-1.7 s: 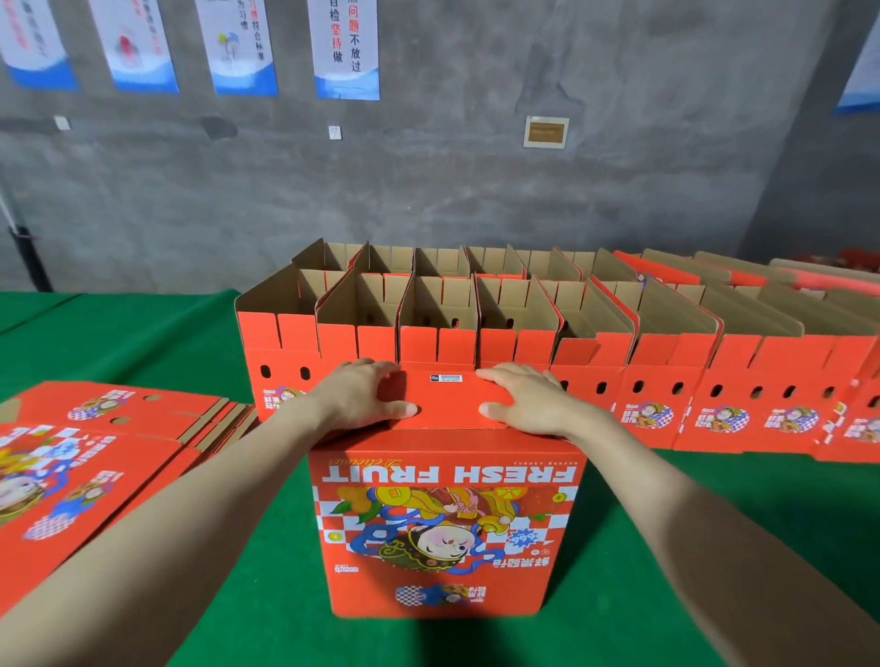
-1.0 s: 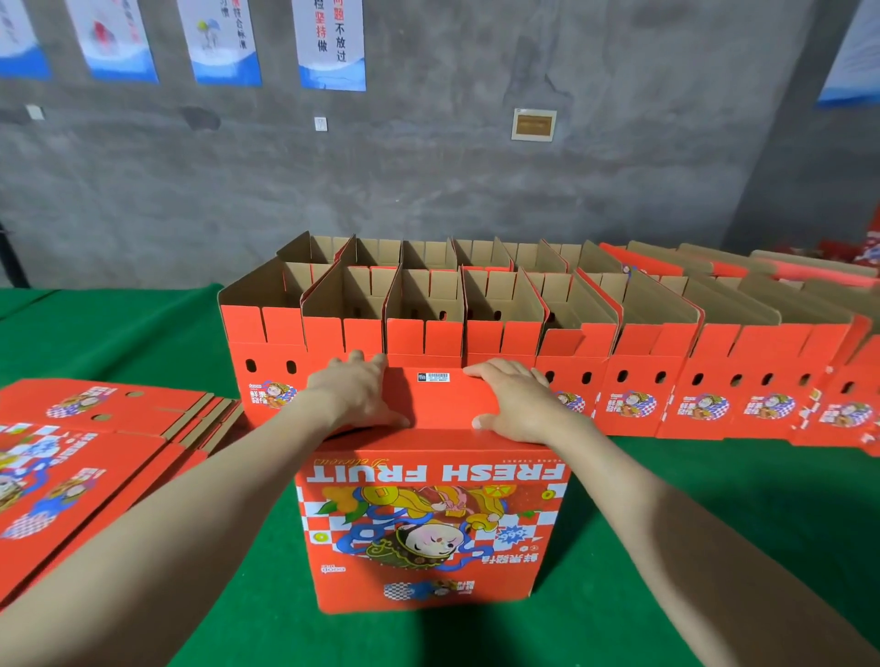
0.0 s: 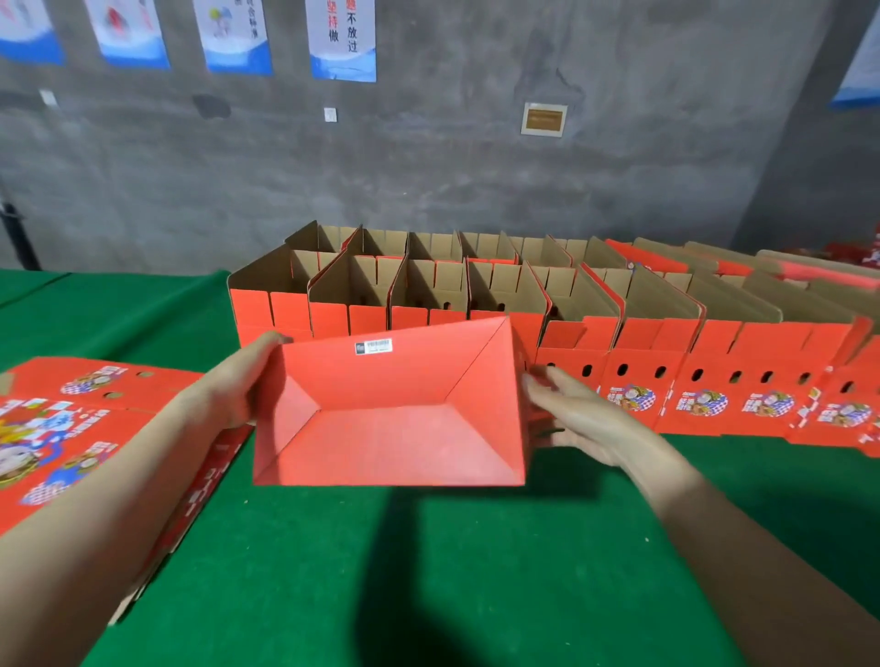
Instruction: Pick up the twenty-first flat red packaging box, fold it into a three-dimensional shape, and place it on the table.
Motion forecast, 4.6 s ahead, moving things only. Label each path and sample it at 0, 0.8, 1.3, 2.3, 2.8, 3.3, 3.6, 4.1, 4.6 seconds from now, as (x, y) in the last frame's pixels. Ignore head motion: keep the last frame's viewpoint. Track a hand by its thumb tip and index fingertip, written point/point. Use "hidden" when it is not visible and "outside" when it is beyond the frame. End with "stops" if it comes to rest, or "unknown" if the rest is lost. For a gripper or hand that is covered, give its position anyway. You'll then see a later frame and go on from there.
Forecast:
red fresh fruit box: (392, 408) (438, 431) (508, 463) (524, 451) (597, 350) (754, 234) (749, 237) (731, 227) (716, 219)
left hand: (287, 341)/(291, 361) (379, 409)/(382, 455) (470, 452)/(474, 446) (466, 395)/(487, 443) (475, 443)/(467, 436) (485, 386)/(474, 376) (489, 355)/(476, 345) unknown
right hand: (513, 378)/(509, 370) (500, 510)/(523, 428) (546, 535)/(510, 480) (504, 500)/(489, 432) (614, 393)/(617, 303) (808, 261)/(808, 212) (799, 248)/(792, 213) unknown

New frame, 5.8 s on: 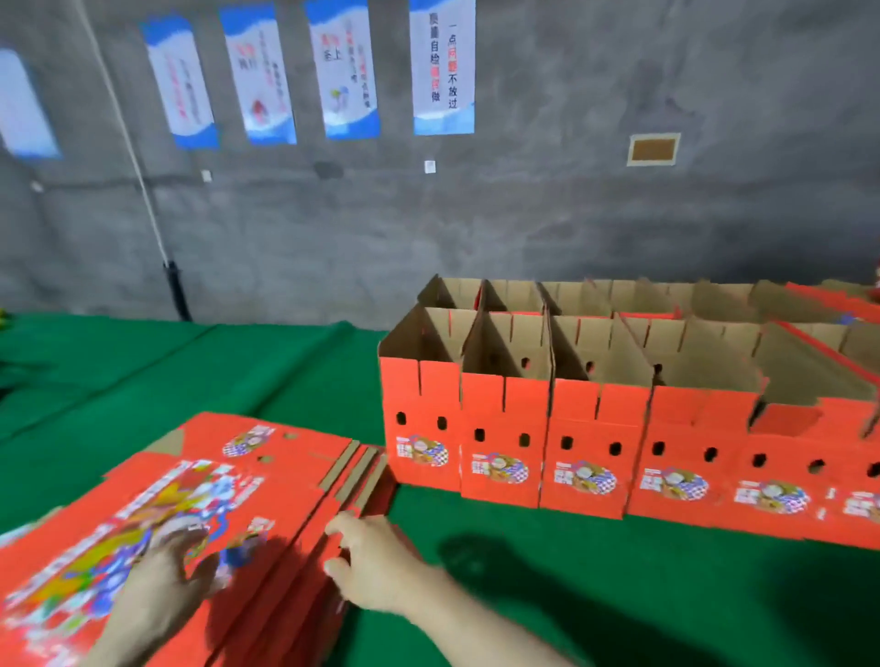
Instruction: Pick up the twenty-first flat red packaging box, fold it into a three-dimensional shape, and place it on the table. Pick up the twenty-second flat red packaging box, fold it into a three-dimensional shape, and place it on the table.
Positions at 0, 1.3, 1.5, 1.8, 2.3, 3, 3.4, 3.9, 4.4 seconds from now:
red fresh fruit box: (158, 529) (275, 571) (302, 559) (330, 488) (552, 473) (501, 422) (508, 447) (623, 516) (724, 544)
left hand: (217, 556)/(200, 530) (91, 526)/(114, 513) (76, 482)/(99, 470) (172, 469)/(193, 437) (723, 539)/(591, 371) (517, 326)/(595, 204) (394, 277)/(421, 210) (505, 364)/(510, 328) (574, 461)/(565, 443)
right hand: (327, 560)/(328, 529) (374, 611)/(296, 572) (424, 592)/(364, 546) (485, 566)/(458, 539) (631, 561)/(617, 520) (500, 402)/(505, 334) (640, 335)/(656, 308) (797, 363)/(769, 369) outside/(851, 387)

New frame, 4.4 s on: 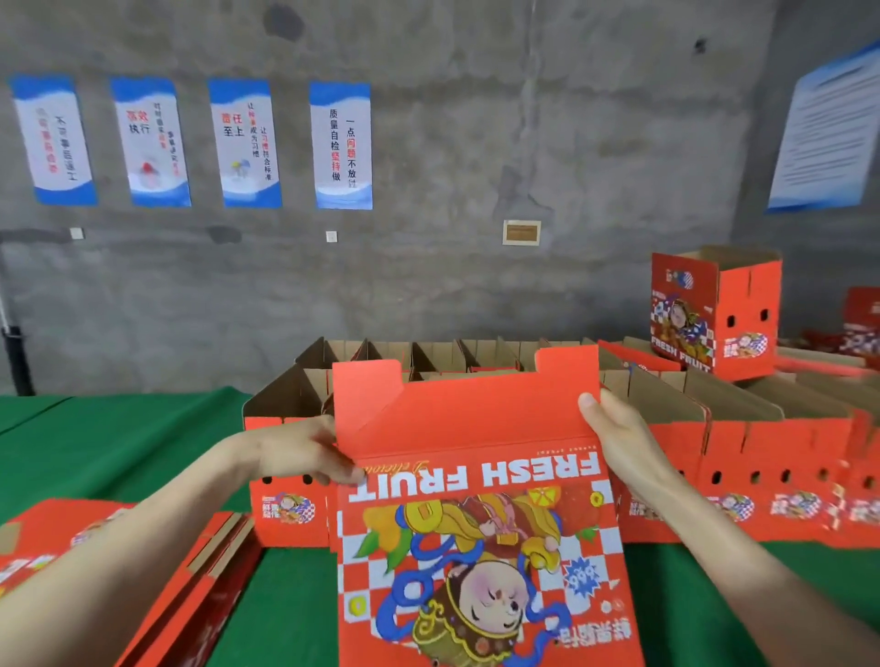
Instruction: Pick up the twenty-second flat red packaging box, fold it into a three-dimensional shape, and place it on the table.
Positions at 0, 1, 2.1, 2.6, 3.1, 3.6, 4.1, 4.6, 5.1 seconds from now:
red fresh fruit box: (478, 529) (457, 576) (479, 600) (479, 594) (476, 599) (481, 598) (476, 605) (476, 611) (480, 635)
left hand: (370, 479)/(376, 469) (346, 466)/(336, 514) (363, 530)/(366, 473) (403, 523)/(407, 482) (408, 487)/(432, 440) (423, 464)/(420, 443) (427, 501)/(405, 468) (441, 515)/(407, 474) (440, 541)/(400, 496)
right hand: (578, 392)/(563, 411) (577, 480)/(580, 507) (561, 502)/(590, 525) (557, 511)/(560, 455) (558, 515)/(543, 435) (561, 493)/(550, 489) (537, 480)/(535, 454) (514, 511)/(512, 466) (516, 538)/(516, 481)

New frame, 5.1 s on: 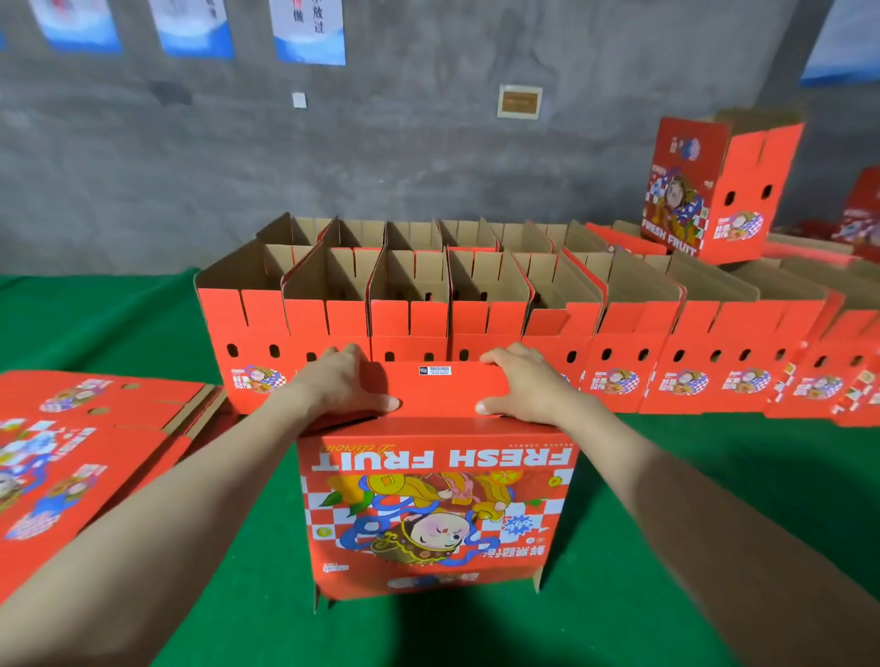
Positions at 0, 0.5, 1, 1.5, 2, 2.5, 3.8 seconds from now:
red fresh fruit box: (435, 484) (434, 486) (442, 473) (495, 464) (467, 448) (459, 460) hidden
left hand: (398, 406)/(361, 367) (333, 368)/(337, 401) (325, 380)/(315, 425) (325, 467)/(334, 457) (418, 474)/(390, 469) (402, 458)/(412, 471) unknown
right hand: (473, 404)/(479, 354) (537, 425)/(529, 442) (548, 432)/(528, 453) (543, 518)/(568, 410) (505, 558)/(497, 521) (516, 559)/(485, 521) unknown

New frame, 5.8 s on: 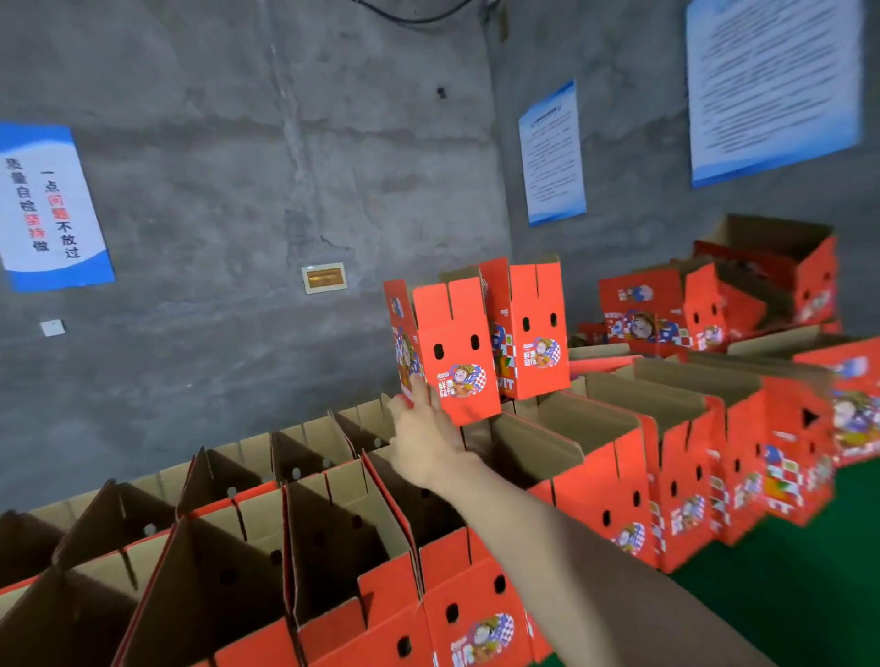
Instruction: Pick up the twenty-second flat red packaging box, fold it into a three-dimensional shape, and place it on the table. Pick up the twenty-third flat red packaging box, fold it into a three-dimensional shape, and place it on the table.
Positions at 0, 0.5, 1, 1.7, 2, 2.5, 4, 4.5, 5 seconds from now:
right hand: (396, 442)/(396, 398) outside unknown

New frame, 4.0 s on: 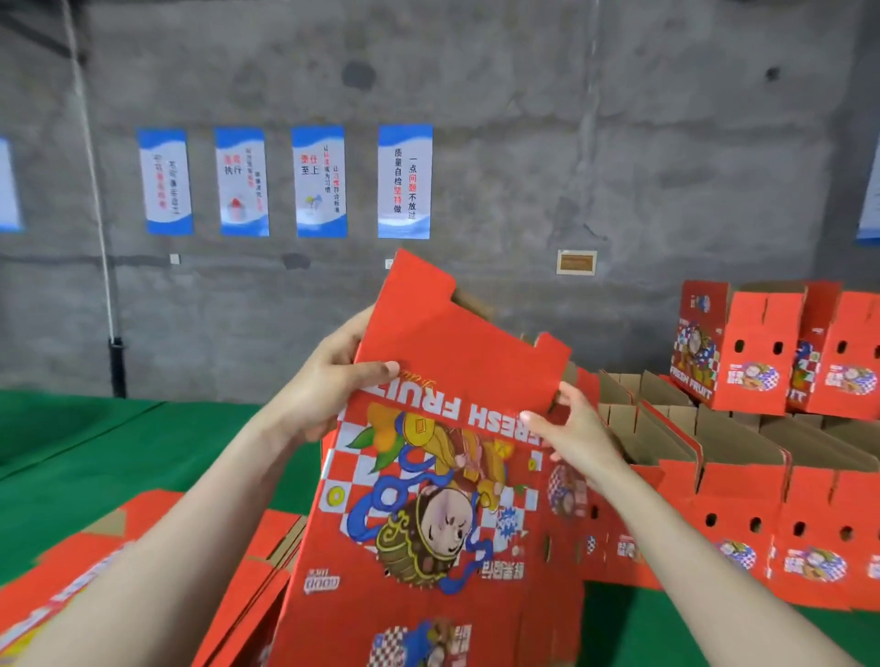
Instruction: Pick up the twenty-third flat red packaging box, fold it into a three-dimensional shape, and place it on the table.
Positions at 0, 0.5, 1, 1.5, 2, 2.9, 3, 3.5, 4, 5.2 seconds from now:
red fresh fruit box: (440, 488) (496, 517) (563, 572) (562, 586) (556, 627) (538, 635) (539, 636) (537, 635) (533, 637) (536, 644)
left hand: (400, 371)/(409, 309) (399, 400)/(414, 387) (476, 457)/(469, 444) (480, 502)/(432, 504) (485, 571)/(427, 547) (460, 541)/(432, 510) (459, 544)/(430, 492) (457, 516)/(468, 502) (462, 531)/(465, 465) (492, 555)/(475, 498)
right hand: (520, 415)/(548, 387) (601, 416)/(600, 416) (659, 417)/(663, 435) (687, 468)/(683, 482) (662, 529)/(678, 549) (642, 567)/(627, 567) (635, 568)/(628, 583) (621, 567)/(637, 590) (620, 569)/(652, 467) (580, 542)/(576, 507)

